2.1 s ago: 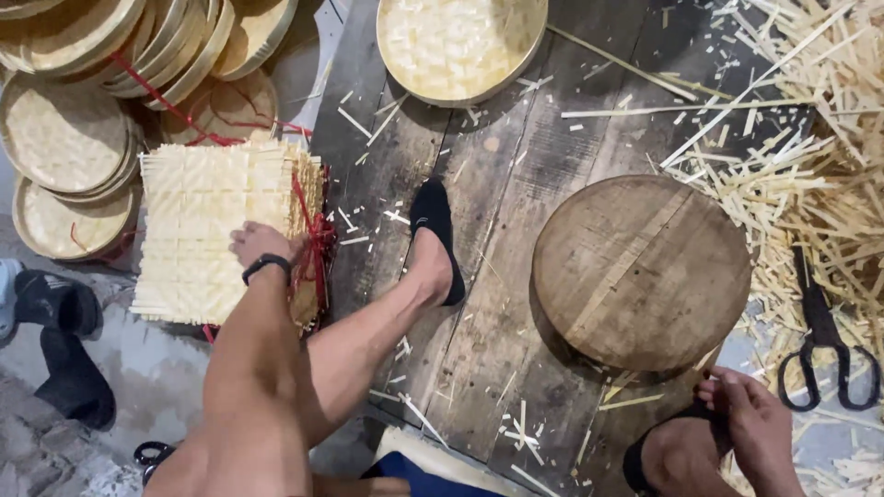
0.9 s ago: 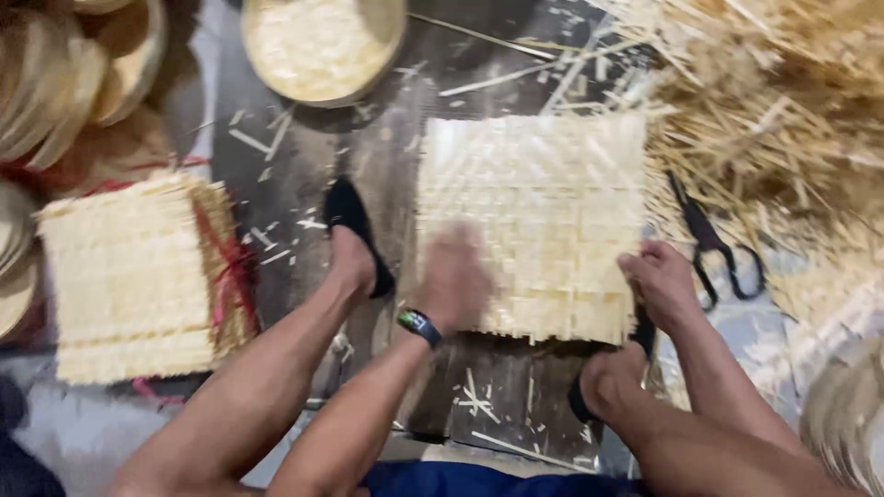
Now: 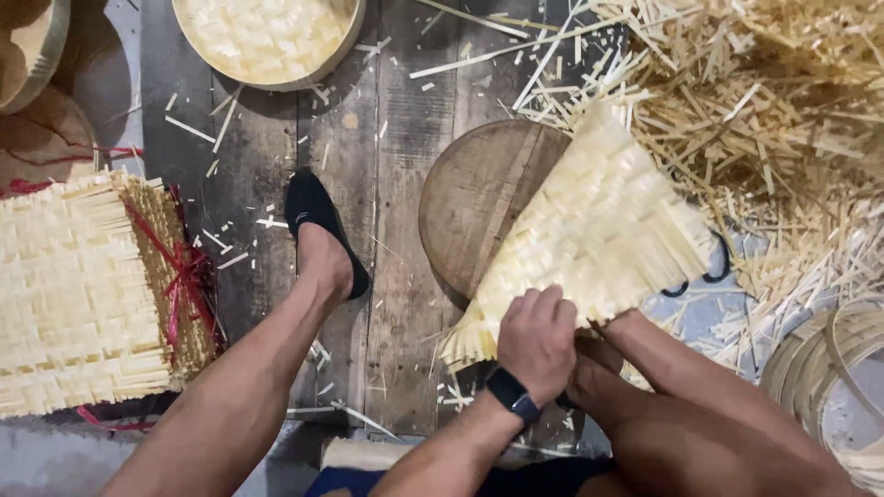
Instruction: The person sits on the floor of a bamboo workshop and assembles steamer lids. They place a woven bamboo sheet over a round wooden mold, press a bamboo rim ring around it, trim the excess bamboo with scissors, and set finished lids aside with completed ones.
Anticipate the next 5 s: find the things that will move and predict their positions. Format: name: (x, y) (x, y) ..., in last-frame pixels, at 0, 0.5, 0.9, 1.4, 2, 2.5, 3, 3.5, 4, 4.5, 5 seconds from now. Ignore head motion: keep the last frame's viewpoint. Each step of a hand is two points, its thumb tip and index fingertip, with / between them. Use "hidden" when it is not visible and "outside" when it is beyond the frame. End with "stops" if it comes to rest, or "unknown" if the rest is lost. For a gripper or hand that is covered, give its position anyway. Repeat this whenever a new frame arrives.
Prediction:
square woven bamboo sheet: (587, 235) (509, 210) (486, 195) (532, 206) (532, 206) (532, 206) (532, 206) (532, 206) (532, 206) (544, 210) (548, 228)
thin bamboo rim ring: hidden hidden outside outside (654, 150) (552, 176) (522, 201) (523, 204) (525, 197) (538, 223) (536, 224)
left hand: (552, 314)/(561, 309) (425, 218)/(407, 214) (413, 208)/(389, 193) (547, 201)/(498, 139) (428, 136)/(456, 121) (398, 163)/(411, 182) (424, 210)/(419, 199) (425, 204)/(417, 193) (426, 206)/(420, 200) (544, 119)/(542, 110) (547, 118)/(529, 132)
right hand: (518, 269)/(516, 218) (548, 273)/(560, 221) outside outside outside (697, 181)/(695, 151) (622, 198)/(633, 187) (629, 188)/(634, 189) (629, 194)/(633, 192) (483, 312)/(494, 260) (575, 131)/(580, 112)

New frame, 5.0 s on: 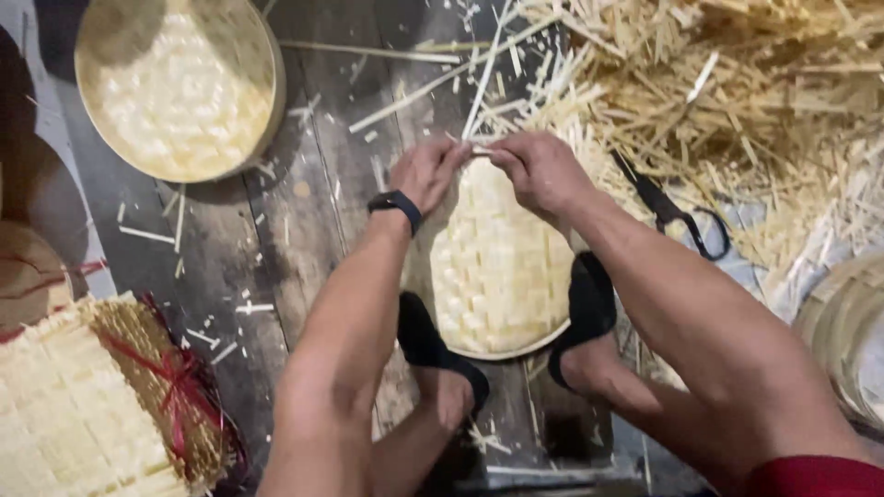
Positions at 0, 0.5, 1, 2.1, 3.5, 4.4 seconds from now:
square woven bamboo sheet: (497, 255) (483, 256) (471, 222) (481, 250) (477, 249) (487, 263)
thin bamboo rim ring: (486, 253) (482, 255) (470, 226) (481, 250) (477, 249) (487, 263)
large black scissors: (663, 207) (663, 207) (663, 207) (663, 207) (603, 219) (598, 208)
left hand: (469, 147)/(459, 162) (402, 150)/(396, 162) (327, 212)/(334, 225) (359, 226)/(381, 222) (558, 259)/(487, 218) (539, 323)/(520, 247)
right hand: (494, 161)/(494, 140) (553, 153)/(551, 177) (670, 122)/(669, 149) (606, 228)/(581, 230) (609, 230)/(640, 228) (620, 226)/(648, 208)

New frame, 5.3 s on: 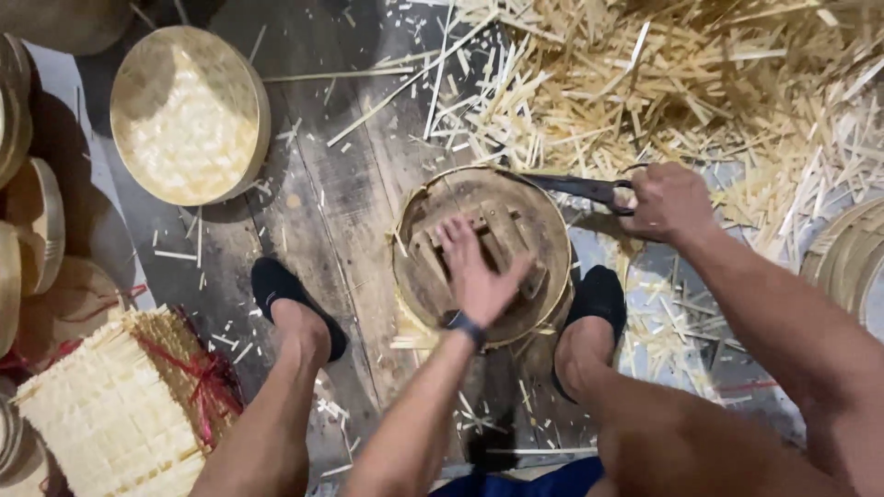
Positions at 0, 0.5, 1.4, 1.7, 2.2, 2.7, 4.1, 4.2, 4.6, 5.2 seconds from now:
round wooden mold: (482, 257) (475, 257) (482, 247) (483, 249) (482, 255) (483, 254) (484, 257) (487, 258) (486, 262) (500, 265)
large black scissors: (597, 191) (586, 187) (602, 183) (557, 176) (564, 183) (554, 177) (586, 187) (559, 182) (655, 162) (651, 175)
left hand: (530, 269)/(484, 213) (526, 278)/(497, 208) (523, 285)/(498, 228) (540, 255)/(480, 224) (538, 286)/(493, 234) (519, 309)/(501, 246) (531, 299)/(517, 224) (532, 301)/(518, 225) (499, 217)/(490, 191) (520, 178)/(503, 181)
right hand: (614, 202)/(642, 188) (610, 210)/(635, 181) (620, 196)/(644, 187) (591, 203)/(618, 184) (592, 209)/(620, 171) (586, 209)/(618, 175) (603, 213)/(633, 185) (585, 210)/(614, 179) (657, 197)/(703, 172) (573, 249)/(581, 256)

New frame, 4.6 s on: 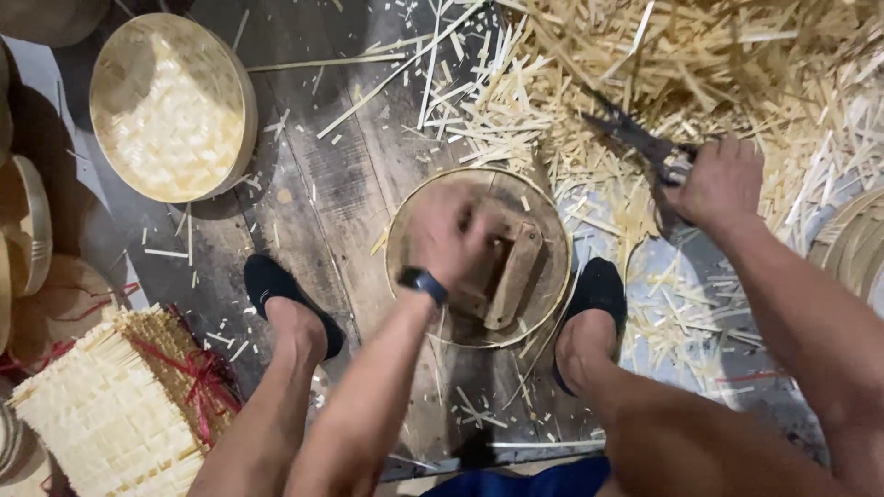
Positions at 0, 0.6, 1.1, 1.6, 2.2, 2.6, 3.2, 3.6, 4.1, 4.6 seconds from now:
square woven bamboo sheet: hidden hidden hidden hidden hidden (448, 179) (346, 207) (391, 218) (445, 190) (443, 198)
round wooden mold: (478, 257) (493, 257) (479, 256) (477, 244) (467, 230) (462, 187) (595, 261) (509, 229) hidden hidden
thin bamboo rim ring: (478, 257) (489, 257) (479, 256) (478, 243) (469, 228) (452, 179) (346, 207) (391, 218) (445, 190) (446, 196)
large black scissors: (652, 148) (633, 158) stops
left hand: (490, 210)/(481, 183) (512, 167)/(495, 169) (404, 212)/(399, 212) (406, 290)/(406, 294) (431, 303)/(421, 306) (401, 277)/(370, 270) (237, 259)/(255, 245) (261, 220)/(282, 224) (326, 221)/(353, 214) (561, 153)/(493, 132)
right hand: (654, 184)/(701, 158) (567, 240)/(575, 246) (565, 262)/(572, 260) (563, 261)/(570, 256) (550, 255)/(564, 245) (479, 172)/(468, 161) (663, 229)/(606, 220) (583, 228)/(542, 233) (561, 277)/(561, 281) (570, 278)/(571, 260)

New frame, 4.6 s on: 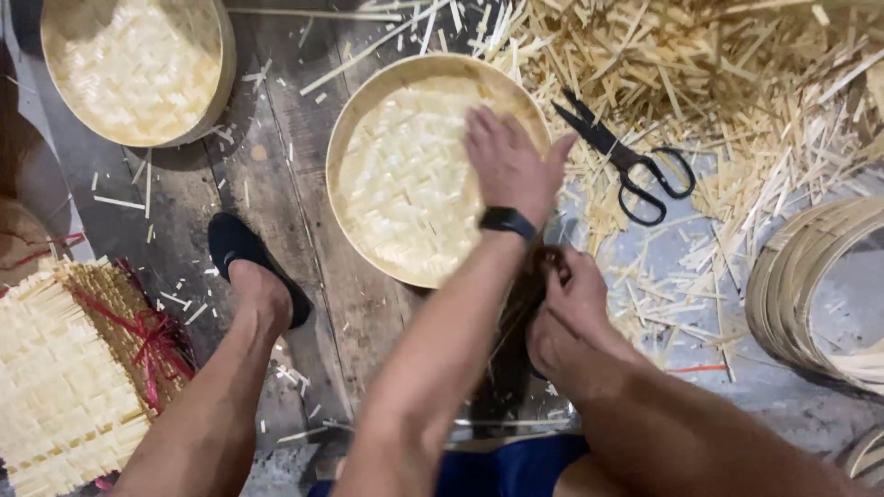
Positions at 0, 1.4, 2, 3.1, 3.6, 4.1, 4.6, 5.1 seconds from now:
square woven bamboo sheet: (435, 173) (164, 61) stops
thin bamboo rim ring: (438, 171) (162, 64) stops
square woven bamboo sheet: (58, 380) (58, 380) (3, 401) outside outside (468, 202) (446, 199) (446, 192)
left hand: (558, 136)/(494, 109) (187, 165)/(125, 134) (89, 357)/(86, 360) (60, 368)/(48, 371) outside (391, 230)/(343, 218) (374, 220)/(362, 224) (391, 239)/(385, 235)
right hand: (552, 264)/(554, 246) (558, 258)/(568, 248) (552, 250)/(561, 248) (555, 241)/(562, 239) (568, 209)/(558, 212) (567, 210)/(580, 203) (461, 258)/(454, 210) (460, 257)/(450, 210)

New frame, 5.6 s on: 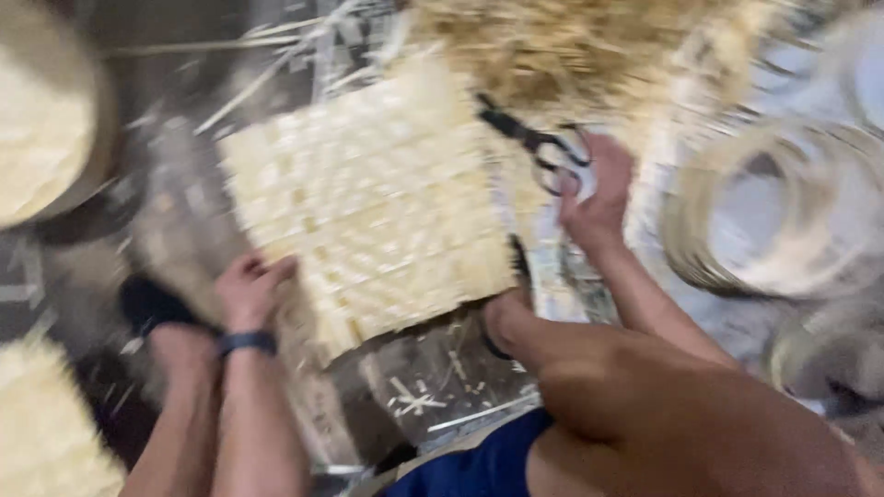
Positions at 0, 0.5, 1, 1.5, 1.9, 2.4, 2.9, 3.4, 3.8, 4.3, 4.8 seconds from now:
thin bamboo rim ring: hidden (806, 216) outside outside (837, 240) (499, 83) (337, 98) (438, 399) (442, 374) (347, 184) (359, 163)
left hand: (288, 265)/(271, 262) (271, 258)/(220, 252) (237, 259)/(172, 257) (235, 257)/(177, 251) (244, 248)/(185, 242) (265, 120)/(323, 101) (193, 258)/(241, 224) (310, 357)/(337, 382) (298, 320)/(312, 362) (154, 278)/(198, 291) (195, 213)/(222, 238)
right hand: (560, 185)/(583, 150) (714, 276)/(730, 261) (805, 283)/(812, 277) (831, 266)/outside (793, 266)/(795, 249) (657, 196)/(644, 172) (509, 61)/(478, 88) (335, 361)/(364, 313) (316, 331)/(373, 299) (489, 103)/(452, 126) (488, 77)/(478, 127)

